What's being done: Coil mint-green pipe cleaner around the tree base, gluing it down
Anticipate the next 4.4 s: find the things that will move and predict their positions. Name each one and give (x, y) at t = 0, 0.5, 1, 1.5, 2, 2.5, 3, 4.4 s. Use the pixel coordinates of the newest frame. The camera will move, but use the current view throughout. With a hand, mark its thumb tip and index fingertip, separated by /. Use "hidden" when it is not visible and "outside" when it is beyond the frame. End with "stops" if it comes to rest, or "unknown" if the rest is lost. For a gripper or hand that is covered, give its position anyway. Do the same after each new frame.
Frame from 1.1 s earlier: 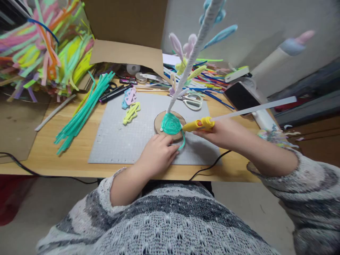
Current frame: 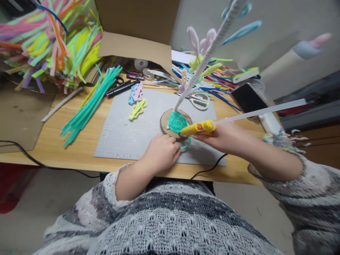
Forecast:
yellow hot glue gun: (201, 128) (193, 125) (191, 122) (223, 121) (216, 115) stops
mint-green pipe cleaner: (185, 147) (185, 147) (185, 146) (185, 144) (182, 138) (178, 136) (176, 134) (176, 131)
left hand: (182, 150)/(176, 152) (181, 150)/(175, 152) (182, 150)/(175, 152) (181, 148)/(184, 140) (170, 143)/(181, 139) (168, 138)/(177, 136) (166, 135)/(178, 134) (167, 132)/(172, 132)
right hand: (194, 137)/(195, 135) (186, 134)/(188, 133) (184, 131)/(184, 130) (220, 122)/(216, 124) (203, 123)/(197, 121) (187, 126)/(180, 123) stops

